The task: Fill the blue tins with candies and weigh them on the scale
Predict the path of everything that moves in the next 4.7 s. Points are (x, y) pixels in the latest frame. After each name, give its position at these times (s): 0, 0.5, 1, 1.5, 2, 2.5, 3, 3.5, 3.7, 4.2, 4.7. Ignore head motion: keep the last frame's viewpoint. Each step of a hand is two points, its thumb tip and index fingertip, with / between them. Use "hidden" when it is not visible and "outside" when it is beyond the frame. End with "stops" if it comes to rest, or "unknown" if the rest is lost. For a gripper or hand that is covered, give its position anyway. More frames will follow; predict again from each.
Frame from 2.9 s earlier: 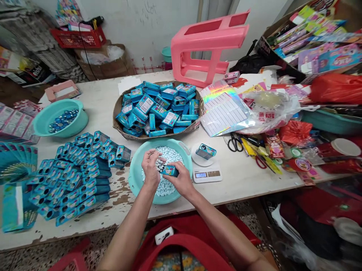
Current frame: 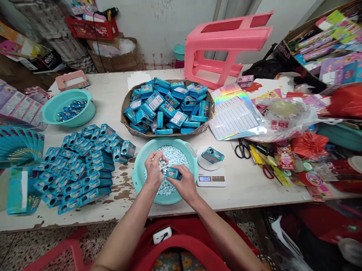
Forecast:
blue candy tin: (171, 173) (171, 169) (172, 170) (179, 171) (220, 186) (241, 185) (250, 186) (249, 189) (248, 188) (251, 187) (249, 183)
left hand: (161, 151)/(161, 157) (159, 150)/(160, 157) (163, 149)/(163, 157) (156, 145)/(158, 150) (194, 153)/(190, 155) (219, 151)/(218, 148) (199, 139)/(196, 142) (179, 159)/(177, 161) (190, 158)/(187, 158) (218, 151)/(217, 148) (217, 147)/(219, 147)
right hand: (168, 176)/(171, 167) (168, 175)/(170, 166) (168, 174)/(171, 164) (176, 177)/(179, 166) (220, 192)/(223, 181) (243, 188)/(246, 182) (252, 187)/(255, 182) (252, 190)/(256, 185) (251, 189)/(255, 184) (255, 188)/(259, 184) (251, 183)/(255, 179)

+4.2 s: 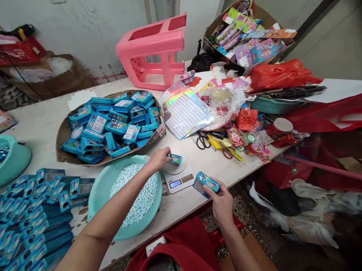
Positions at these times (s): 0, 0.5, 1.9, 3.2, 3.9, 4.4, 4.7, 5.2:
blue candy tin: (175, 160) (175, 160) (169, 154) (160, 188) (61, 208) (66, 218) (63, 222) (63, 222)
blue candy tin: (206, 184) (203, 181) (198, 174) (172, 158) stops
blue candy tin: (150, 127) (150, 127) (150, 127) (150, 127) (150, 127) (145, 123) (178, 134) (210, 170)
left hand: (171, 158)/(171, 155) (168, 156)/(171, 155) (166, 159)/(165, 151) (135, 176)/(141, 176) (64, 208)/(46, 204) (70, 214)/(50, 218) (119, 190)/(118, 185) (144, 194)/(142, 187)
right hand: (206, 186)/(211, 178) (202, 182)/(208, 175) (196, 174)/(201, 167) (159, 194)/(163, 182) (144, 134)/(145, 124) (138, 125)/(143, 120) (177, 134)/(177, 129) (209, 173)/(213, 170)

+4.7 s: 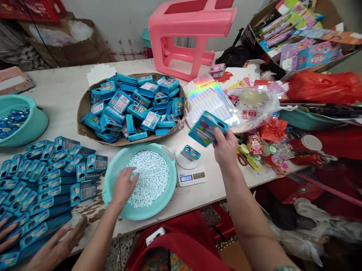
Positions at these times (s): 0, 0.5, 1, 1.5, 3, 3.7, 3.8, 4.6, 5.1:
blue candy tin: (191, 154) (191, 154) (191, 154) (176, 164) (159, 176) (190, 153) stops
blue candy tin: (208, 129) (224, 172) (223, 172) (223, 172) (223, 172) (223, 172) (223, 172) (222, 178) (223, 176)
left hand: (136, 174)/(134, 168) (156, 182)/(154, 175) (160, 171)/(159, 169) (148, 152)/(159, 153) (131, 157)/(136, 169) (167, 126)/(168, 120) (162, 134)/(163, 130) (152, 182)/(149, 174) (165, 185)/(163, 181)
right hand: (215, 130)/(212, 125) (227, 175)/(230, 173) (196, 161)/(208, 151) (176, 170)/(180, 159) (160, 185)/(164, 173) (200, 162)/(207, 153) (213, 166)/(220, 159) (221, 186)/(225, 170) (223, 177)/(228, 170)

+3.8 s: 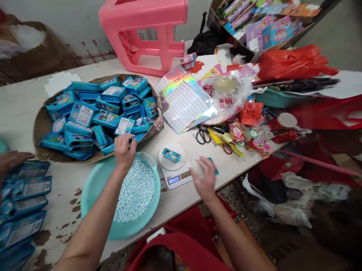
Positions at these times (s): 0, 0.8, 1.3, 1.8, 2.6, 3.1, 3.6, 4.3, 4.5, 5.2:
blue candy tin: (171, 156) (171, 156) (171, 156) (171, 156) (152, 185) (152, 186) (153, 190) (53, 212) (44, 220) (44, 220)
blue candy tin: (213, 167) (208, 175) (207, 174) (202, 184) (202, 184) (202, 184) (202, 184) (205, 179) (207, 177) (175, 193)
left hand: (135, 145)/(135, 140) (135, 197)/(132, 188) (149, 197)/(147, 192) (143, 190)/(143, 186) (127, 177)/(136, 174) (132, 185)/(134, 180) (133, 198)/(128, 180) (60, 209)/(46, 213) (84, 200)/(74, 196) (145, 195)/(144, 198)
right hand: (192, 169)/(197, 160) (207, 185)/(209, 167) (207, 175)/(212, 167) (195, 177)/(204, 162) (145, 192)/(144, 181) (148, 194)/(148, 183) (151, 198)/(152, 184) (203, 183)/(213, 173) (206, 180)/(213, 173) (176, 197)/(181, 185)

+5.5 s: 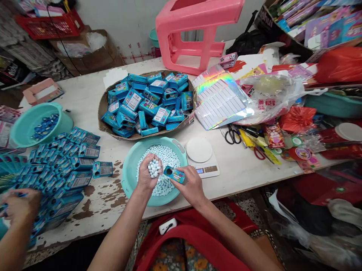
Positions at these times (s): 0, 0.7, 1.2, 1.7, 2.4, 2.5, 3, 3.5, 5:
blue candy tin: (174, 175) (164, 176) (164, 172) (168, 169) (172, 163) (172, 167) (163, 177) (166, 177) (175, 165)
left hand: (155, 156)/(157, 160) (151, 154)/(152, 157) (150, 154)/(153, 160) (142, 155)/(147, 157) (162, 184)/(161, 184) (161, 179)/(159, 181) (141, 161)/(146, 165) (149, 155)/(151, 160) (148, 149)/(151, 158)
right hand: (173, 178)/(176, 170) (161, 179)/(162, 170) (161, 178)/(162, 169) (165, 174)/(167, 163) (169, 167)/(173, 159) (168, 170)/(171, 161) (158, 182)/(160, 172) (162, 179)/(162, 169) (173, 170)/(176, 159)

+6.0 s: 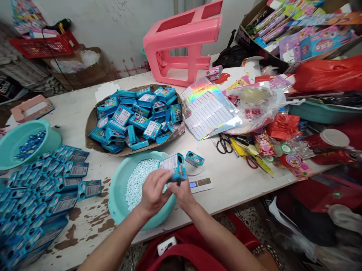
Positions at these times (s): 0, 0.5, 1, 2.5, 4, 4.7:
blue candy tin: (173, 168) (162, 186) (161, 182) (150, 191) (161, 177) (147, 195)
left hand: (170, 183)/(172, 175) (157, 199)/(149, 191) (147, 187)/(147, 188) (132, 174)/(135, 176) (164, 204)/(164, 199) (123, 182)/(126, 185)
right hand: (169, 180)/(173, 160) (157, 193)/(161, 180) (156, 187)/(161, 178) (145, 199)/(145, 187) (156, 183)/(160, 174) (144, 201)/(143, 191)

